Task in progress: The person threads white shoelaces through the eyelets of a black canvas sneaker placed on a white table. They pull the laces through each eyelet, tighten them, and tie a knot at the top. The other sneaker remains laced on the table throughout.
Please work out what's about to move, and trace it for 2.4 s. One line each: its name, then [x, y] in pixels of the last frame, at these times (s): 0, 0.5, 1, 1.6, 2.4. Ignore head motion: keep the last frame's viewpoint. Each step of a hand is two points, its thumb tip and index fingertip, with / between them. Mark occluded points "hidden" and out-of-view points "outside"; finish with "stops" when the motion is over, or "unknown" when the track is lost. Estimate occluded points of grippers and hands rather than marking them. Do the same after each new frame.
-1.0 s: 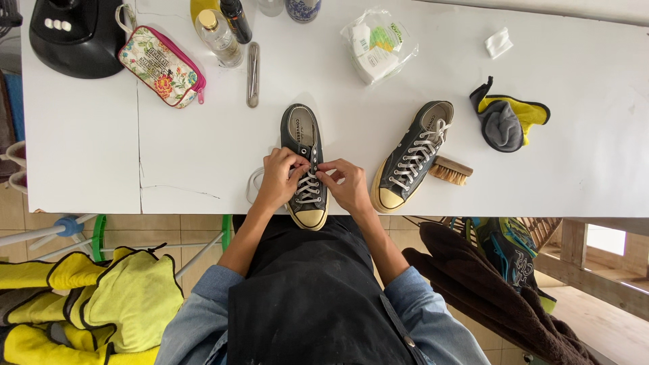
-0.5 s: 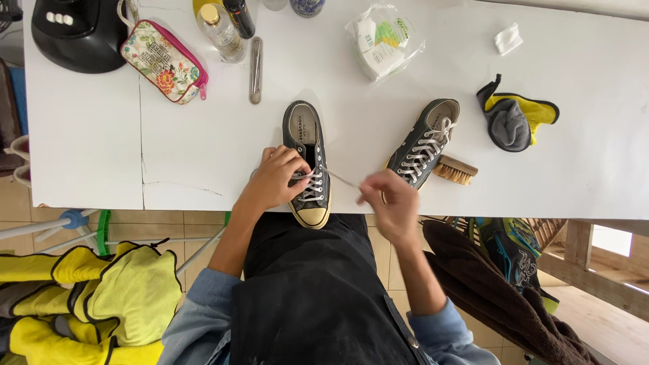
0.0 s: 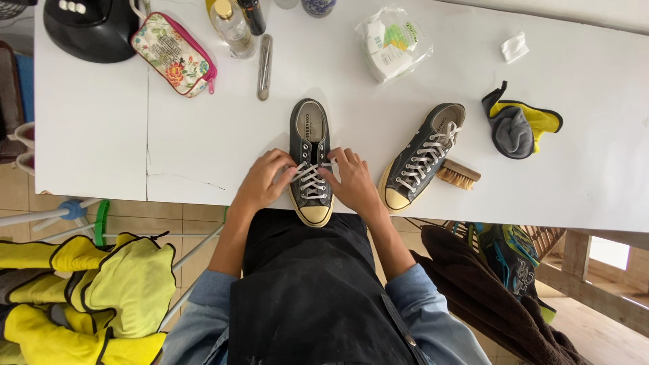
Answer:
white shoelace: [312, 180] [312, 179] [310, 179] [310, 209] [316, 232]
left hand: [297, 169]/[296, 169] [288, 167]/[279, 183] [285, 161]/[285, 172] [227, 146]/[247, 181] [345, 134]/[324, 116]
right hand: [320, 171]/[329, 157] [347, 195]/[353, 195] [332, 174]/[336, 185] [354, 153]/[346, 147] [381, 110]/[375, 112]

